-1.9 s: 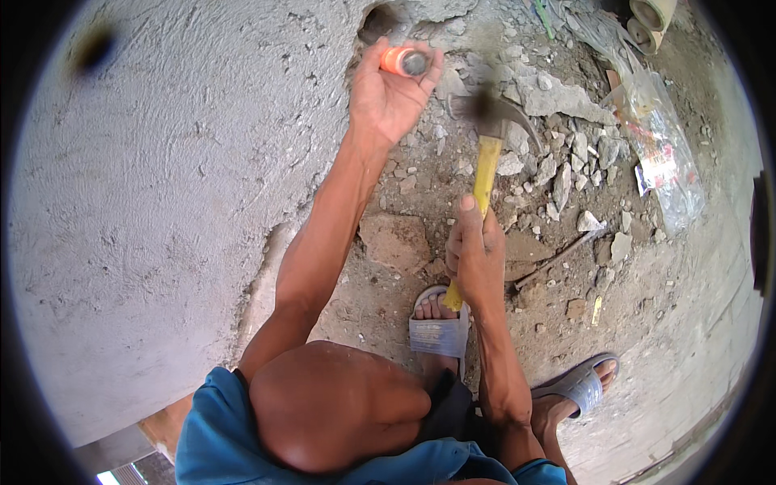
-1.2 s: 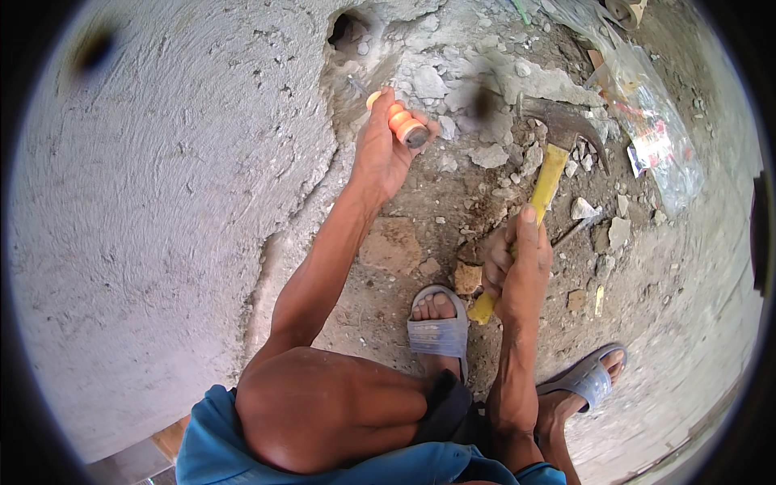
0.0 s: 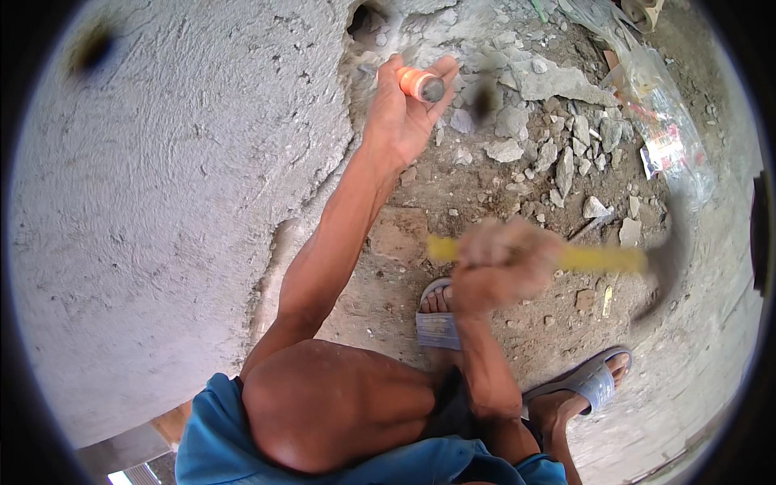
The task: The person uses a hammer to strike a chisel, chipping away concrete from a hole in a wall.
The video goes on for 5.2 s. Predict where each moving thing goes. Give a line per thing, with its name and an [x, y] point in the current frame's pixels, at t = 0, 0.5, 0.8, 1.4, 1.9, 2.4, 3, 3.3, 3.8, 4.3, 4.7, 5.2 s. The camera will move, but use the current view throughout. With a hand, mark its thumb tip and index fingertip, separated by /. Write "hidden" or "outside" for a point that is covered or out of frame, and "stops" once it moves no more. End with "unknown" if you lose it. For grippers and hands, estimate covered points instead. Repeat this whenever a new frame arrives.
chisel with orange handle: [409, 80] [475, 123] [391, 95] [381, 66] [402, 96] [477, 154] [477, 154] [477, 154] [477, 154] [475, 154] [465, 137] [377, 68]
claw hammer with yellow handle: [582, 258] [549, 187] [521, 185] [563, 235] [562, 185] stops
left hand: [390, 63]/[428, 65] [476, 109]/[473, 132] [370, 71]/[396, 88] [367, 49]/[400, 57] [409, 81]/[419, 100] [446, 116]/[427, 105] [385, 29]/[358, 22] [431, 54]/[404, 32] [461, 57]/[438, 37] [482, 178]/[452, 165] [468, 153]/[459, 161] [378, 70]/[394, 80]
right hand: [567, 251]/[527, 246] [528, 193]/[506, 221] [508, 195]/[488, 227] [511, 211]/[480, 219] [547, 191]/[518, 212] [559, 199]/[554, 214] [561, 197]/[560, 212] [564, 196]/[564, 210] [566, 197]/[566, 213] stops

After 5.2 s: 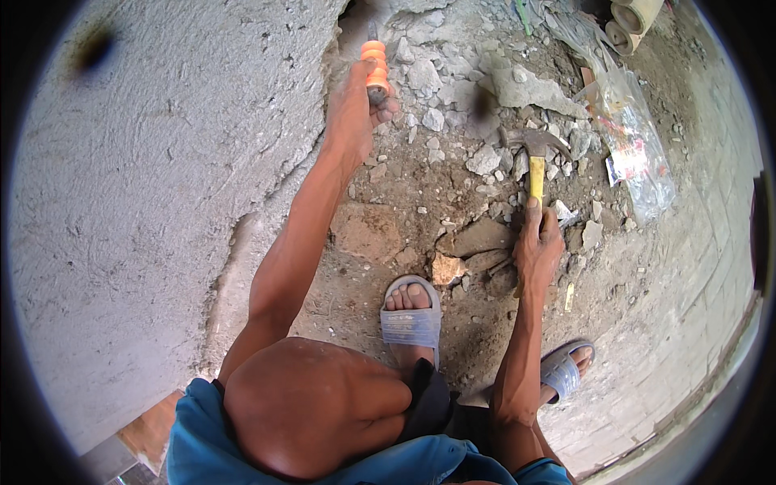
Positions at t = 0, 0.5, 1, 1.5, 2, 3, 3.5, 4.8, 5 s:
chisel with orange handle: [375, 61] [378, 46] [425, 66] [411, 57] [394, 102] hidden [408, 77] [360, 131] [359, 130]
claw hammer with yellow handle: [536, 192] [537, 192] [535, 192] [536, 194] [534, 193] [543, 174] hidden hidden hidden
left hand: [374, 63]/[386, 76] [383, 42]/[390, 52] [437, 54]/[439, 64] [414, 41]/[425, 50] [401, 83]/[409, 95] [718, 362]/[696, 217] [443, 90]/[403, 106] [396, 136]/[364, 148] [392, 134]/[364, 144]
right hand: [538, 203]/[533, 222] [536, 203]/[534, 218] [533, 204]/[534, 210] [532, 204]/[532, 213] [531, 203]/[531, 212] [562, 184]/[567, 173] [543, 164]/[543, 154] [557, 182]/[553, 170] [556, 183]/[551, 170]

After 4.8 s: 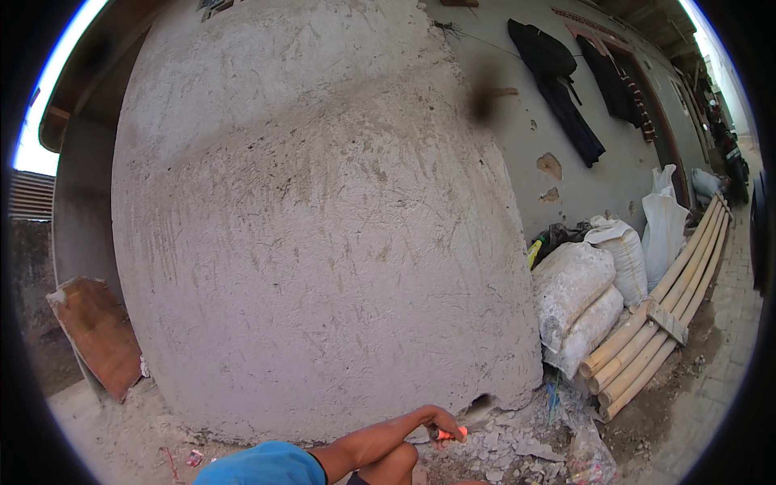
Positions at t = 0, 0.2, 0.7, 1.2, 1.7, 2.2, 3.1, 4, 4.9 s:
left hand: [466, 441]/[452, 443] [465, 440]/[452, 443] [463, 441]/[452, 444] [465, 440]/[452, 443] [462, 446]/[449, 448] [462, 444]/[448, 448] [448, 451]/[444, 451] [457, 454]/[450, 454] [461, 445]/[454, 445]

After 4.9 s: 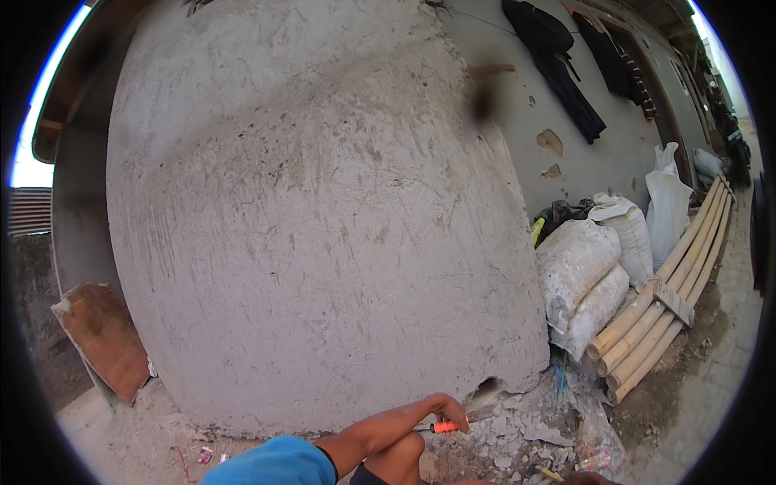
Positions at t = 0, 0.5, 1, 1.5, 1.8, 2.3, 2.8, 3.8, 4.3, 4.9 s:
chisel with orange handle: [456, 424] [454, 427] [453, 424] [457, 428] [475, 415] [507, 403] [492, 393] [495, 404] [491, 401] [492, 398]
claw hammer with yellow handle: [554, 477] [554, 480] [560, 479] outside [552, 484] [509, 478] [491, 432] [522, 462] [514, 467] [476, 439]
left hand: [468, 433]/[462, 433] [466, 436]/[459, 436] [470, 428]/[458, 432] [472, 427]/[459, 435] [478, 409]/[479, 414] [504, 394]/[510, 400] [493, 384]/[498, 392] [494, 393]/[499, 399] stops
right hand: outside outside outside outside outside [497, 481]/outside [482, 434]/[475, 445] [504, 464]/[491, 476] [496, 468]/[485, 481] [466, 439]/[460, 451]

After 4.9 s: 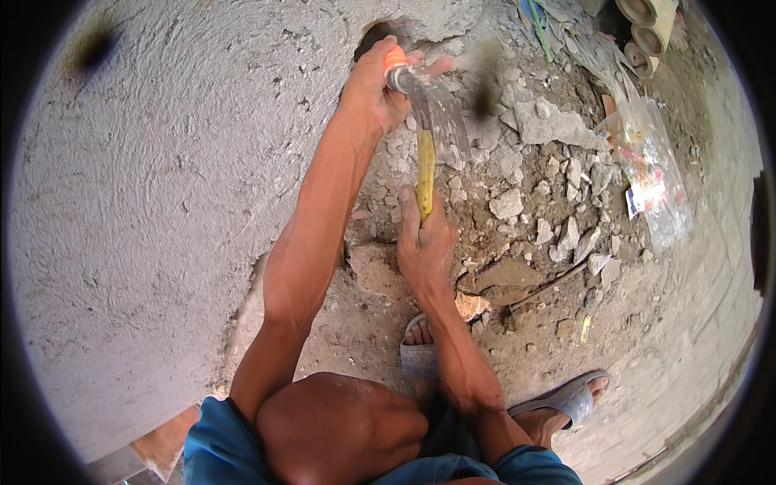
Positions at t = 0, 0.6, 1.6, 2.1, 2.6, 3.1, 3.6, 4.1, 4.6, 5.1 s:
chisel with orange handle: [393, 59] [413, 62] [429, 49] [425, 104] [401, 109] [427, 124] [439, 105] [417, 92] [400, 91] [400, 76]
claw hammer with yellow handle: [426, 178] [501, 208] [542, 236] [514, 229] [509, 236] [512, 228] [533, 234] [494, 223] [484, 223] [493, 216]
left hand: [393, 38]/[412, 53] [400, 33]/[412, 46] [409, 22]/[430, 36] [421, 75]/[428, 92] [387, 92]/[415, 103] [424, 96]/[431, 112] [423, 76]/[444, 98] [392, 59]/[423, 73] [376, 63]/[409, 72] [371, 56]/[408, 62]
right hand: [408, 194]/[411, 219] [456, 222]/[443, 240] [475, 197]/[457, 218] [488, 241]/[478, 266] [487, 250]/[478, 272] [489, 251]/[474, 275] [510, 258]/[501, 281] [467, 241]/[458, 271] [453, 239]/[455, 270] [508, 226]/[501, 261]

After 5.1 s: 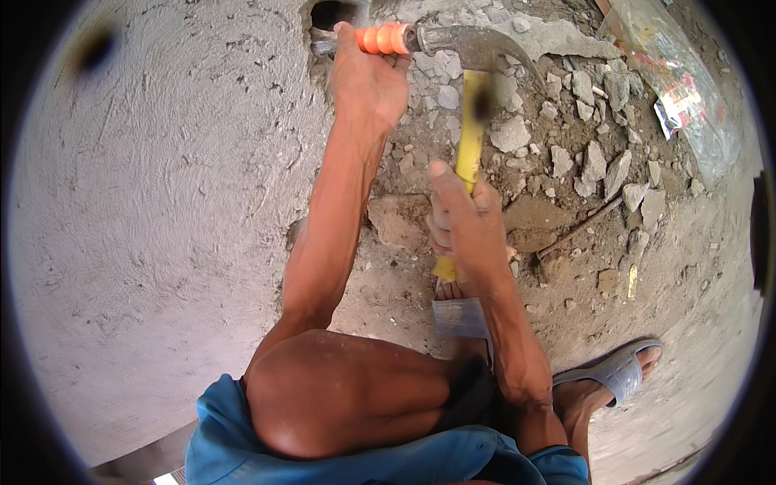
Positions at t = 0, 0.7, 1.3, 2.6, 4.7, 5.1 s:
chisel with orange handle: [370, 39] [392, 64] [377, 86] [377, 60] [372, 39] [379, 37]
claw hammer with yellow handle: [469, 145] [550, 155] [551, 166] [573, 149] [459, 113] [619, 179]
left hand: [336, 30]/[373, 24] [364, 49]/[401, 53] [358, 73]/[379, 71] [350, 48]/[375, 46] [356, 24]/[375, 30] [353, 20]/[371, 27]
right hand: [488, 153]/[491, 195] [510, 162]/[514, 203] [520, 176]/[521, 215] [538, 152]/[538, 195] [497, 136]/[489, 174] [616, 146]/[594, 177]

